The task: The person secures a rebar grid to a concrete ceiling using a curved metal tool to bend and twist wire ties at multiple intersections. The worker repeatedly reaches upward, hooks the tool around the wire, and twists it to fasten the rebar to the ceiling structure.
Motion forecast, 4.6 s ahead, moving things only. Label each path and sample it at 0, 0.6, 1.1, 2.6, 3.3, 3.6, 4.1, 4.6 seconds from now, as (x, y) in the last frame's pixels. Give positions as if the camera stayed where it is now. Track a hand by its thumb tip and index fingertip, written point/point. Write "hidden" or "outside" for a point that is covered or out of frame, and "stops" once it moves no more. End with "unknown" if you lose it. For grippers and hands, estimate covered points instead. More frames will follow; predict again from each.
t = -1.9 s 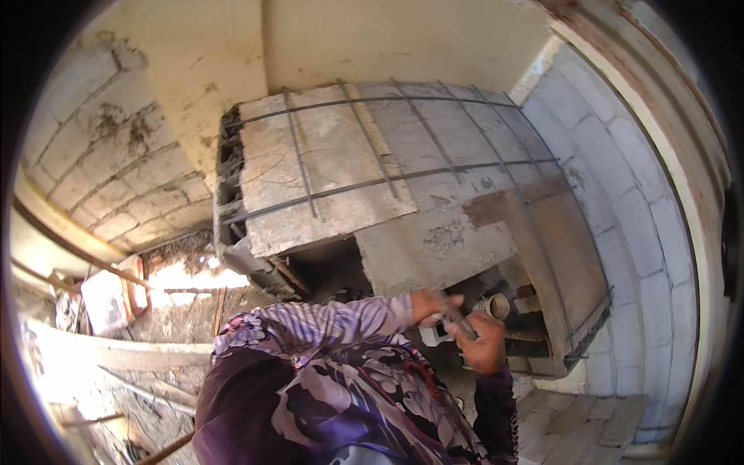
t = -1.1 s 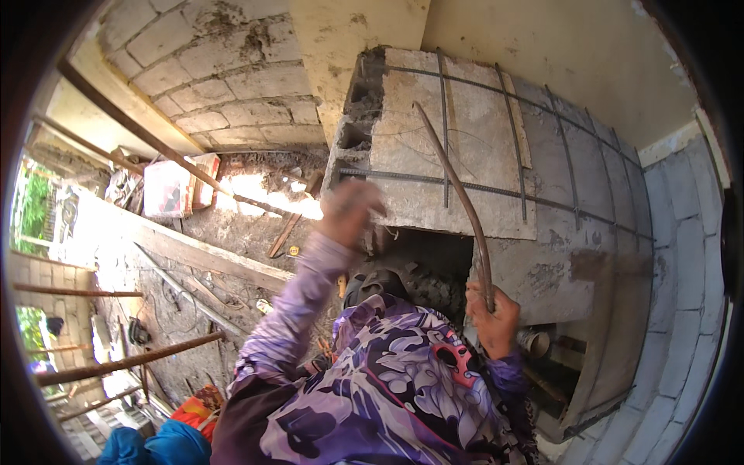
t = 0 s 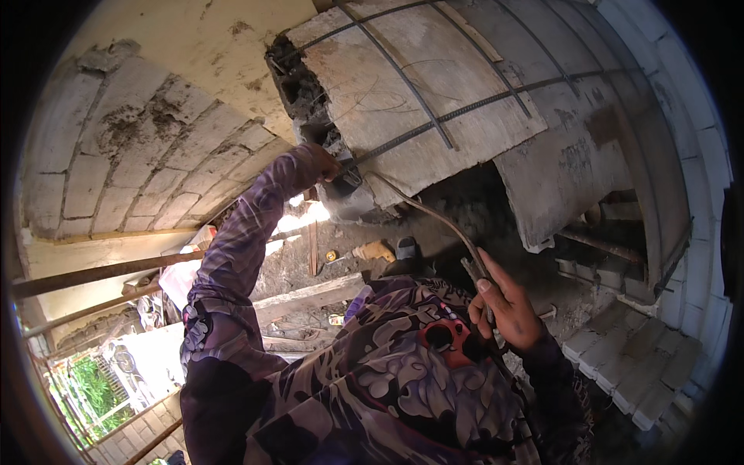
bent rebar tying hook: (467, 242) (458, 242) (457, 232) (412, 286) (428, 279) (458, 248) (469, 200) (467, 203)
left hand: (330, 171)/(333, 171) (336, 174)/(339, 173) (347, 189)/(358, 199) (360, 184)/(376, 183) (381, 168)/(389, 168) (386, 186)/(383, 183) (376, 181)/(379, 183) (372, 183)/(376, 189)
right hand: (486, 282)/(478, 253) (491, 270)/(472, 258) (501, 254)/(484, 253) (461, 325)/(435, 279) (458, 303)/(458, 318) (490, 283)/(497, 284) (520, 245)/(511, 242) (514, 258)/(492, 258)

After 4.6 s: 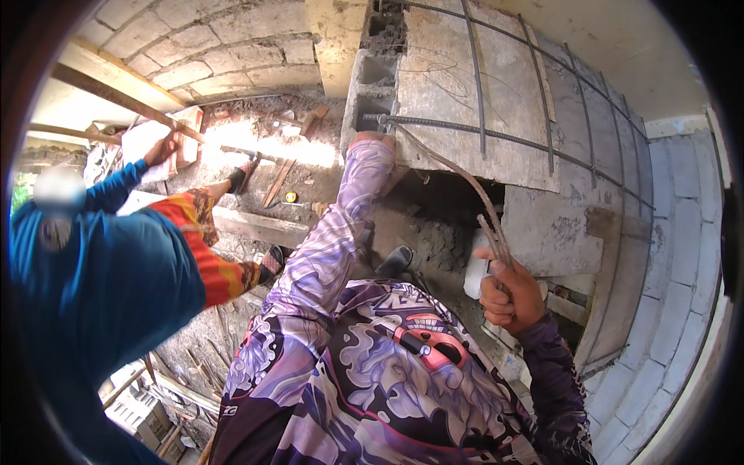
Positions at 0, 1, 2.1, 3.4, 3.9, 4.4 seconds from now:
bent rebar tying hook: (484, 198) (445, 242) (470, 204) (548, 290) (564, 281) (612, 271)
thin tie wire: (431, 60) (431, 60) (431, 60) (423, 53) (483, 38) (569, 31)
left hand: (394, 140)/(391, 148) (386, 141)/(386, 153) (389, 138)/(396, 118) (407, 59)/(405, 48) (456, 11)/(469, 9) (548, 23)/(557, 18)
right hand: (500, 266)/(478, 258) (487, 281)/(480, 298) (523, 224)/(534, 217) (501, 331)/(495, 338) (528, 307)/(522, 315) (562, 271)/(557, 268)

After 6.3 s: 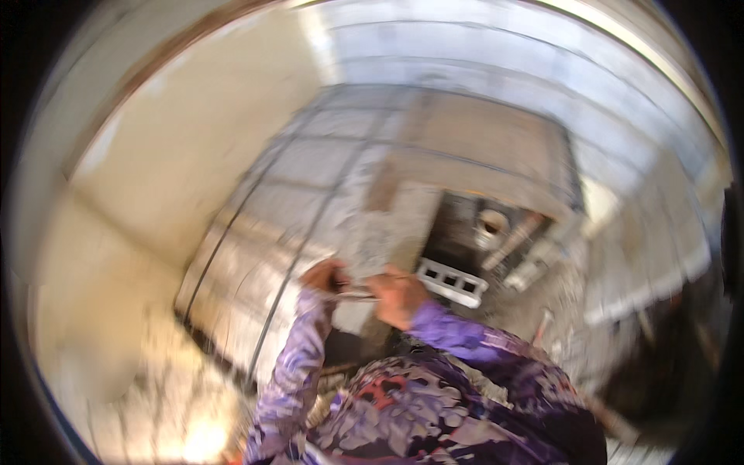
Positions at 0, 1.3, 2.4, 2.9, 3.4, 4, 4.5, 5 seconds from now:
bent rebar tying hook: (358, 292) (312, 350) (342, 225) (230, 198) (204, 201) (198, 210) (194, 211) (189, 213)
thin tie wire: hidden (362, 354) (178, 368) (183, 345) (192, 320) hidden hidden hidden
left hand: (328, 263)/(339, 265) (369, 347)/(376, 341) (177, 365)/(184, 365) (173, 341)/(180, 342) (185, 318)/(193, 322) (207, 288)/(202, 284) (204, 293)/(202, 290) (200, 291)/(199, 287)
right hand: (382, 295)/(374, 287) (380, 342)/(378, 330) (331, 195)/(326, 184) (226, 169)/(232, 158) (155, 161)/(164, 168) (152, 182)/(160, 187) stops

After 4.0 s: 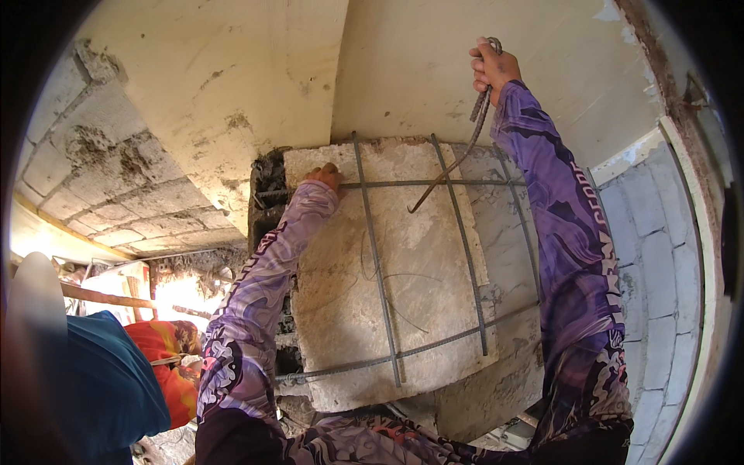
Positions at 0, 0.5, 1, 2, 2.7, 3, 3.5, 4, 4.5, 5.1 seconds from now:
bent rebar tying hook: (471, 144) (459, 130) (467, 135) (452, 142) (449, 145) (446, 147) (454, 163) (443, 171) (436, 175) (435, 147)
thin tie wire: hidden hidden hidden (332, 192) (358, 189) (356, 193) (354, 192) (356, 189) (354, 186) (360, 188)
left hand: (342, 191)/(342, 177) (331, 190)/(334, 184) (333, 185)/(336, 179) (331, 186)/(327, 187) (360, 180)/(354, 184) (357, 197)/(358, 193) (351, 197)/(350, 190) (355, 190)/(356, 186) (351, 187)/(354, 182) (350, 195)/(353, 191)
right hand: (478, 37)/(470, 53) (464, 29)/(458, 43) (490, 38)/(478, 51) (469, 34)/(457, 50) (469, 33)/(460, 49) (469, 33)/(463, 47) (486, 46)/(480, 57) (471, 36)/(465, 53) (458, 28)/(455, 42) (427, 26)/(427, 45)

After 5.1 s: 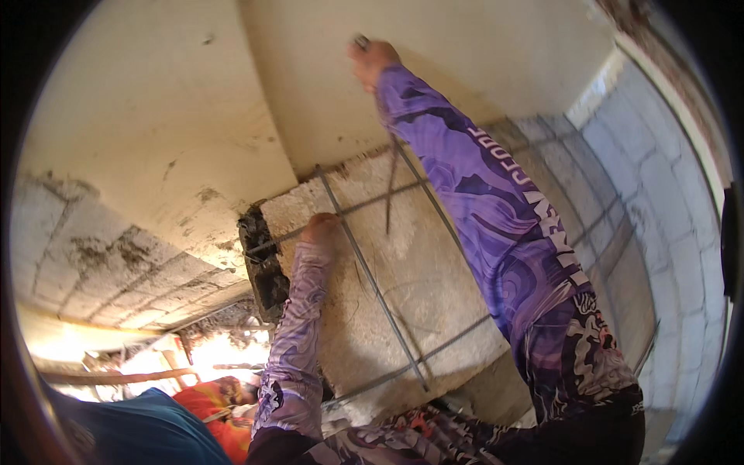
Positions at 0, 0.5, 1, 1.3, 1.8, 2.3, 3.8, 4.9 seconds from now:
bent rebar tying hook: (393, 157) (377, 130) (365, 146) (337, 183) (334, 271) (371, 185) (410, 143) (361, 117)
left hand: (334, 224)/(335, 220) (346, 229)/(347, 219) (345, 228)/(346, 221) (344, 227)/(345, 219) (347, 206)/(347, 199) (353, 196)/(351, 202) (348, 214)/(352, 180) (339, 210)/(350, 198)
right hand: (343, 43)/(351, 61) (377, 20)/(399, 60) (394, 44)/(408, 89) (377, 205)/(402, 184) (362, 397)/(379, 351) (387, 56)/(395, 98) (483, 78)/(489, 75) (432, 14)/(438, 46)

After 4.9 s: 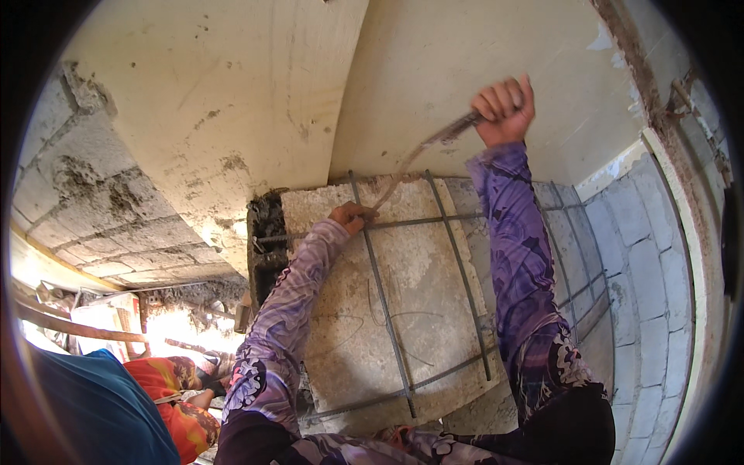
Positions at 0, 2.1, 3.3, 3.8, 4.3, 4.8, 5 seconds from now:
bent rebar tying hook: (428, 142) (456, 300) (451, 186) (444, 193) (466, 202) (450, 272) (442, 283)
left hand: (359, 223)/(373, 214) (369, 216)/(370, 223) (371, 227)/(371, 210) (371, 231)/(373, 218) (382, 228)/(374, 212) (366, 228)/(360, 198) (361, 225)/(363, 218)
right hand: (526, 76)/(522, 106) (451, 411)/(478, 378) (514, 82)/(486, 86) (479, 163)/(490, 113) (513, 202)/(534, 187) (482, 300)/(494, 302) (471, 312)/(487, 305)

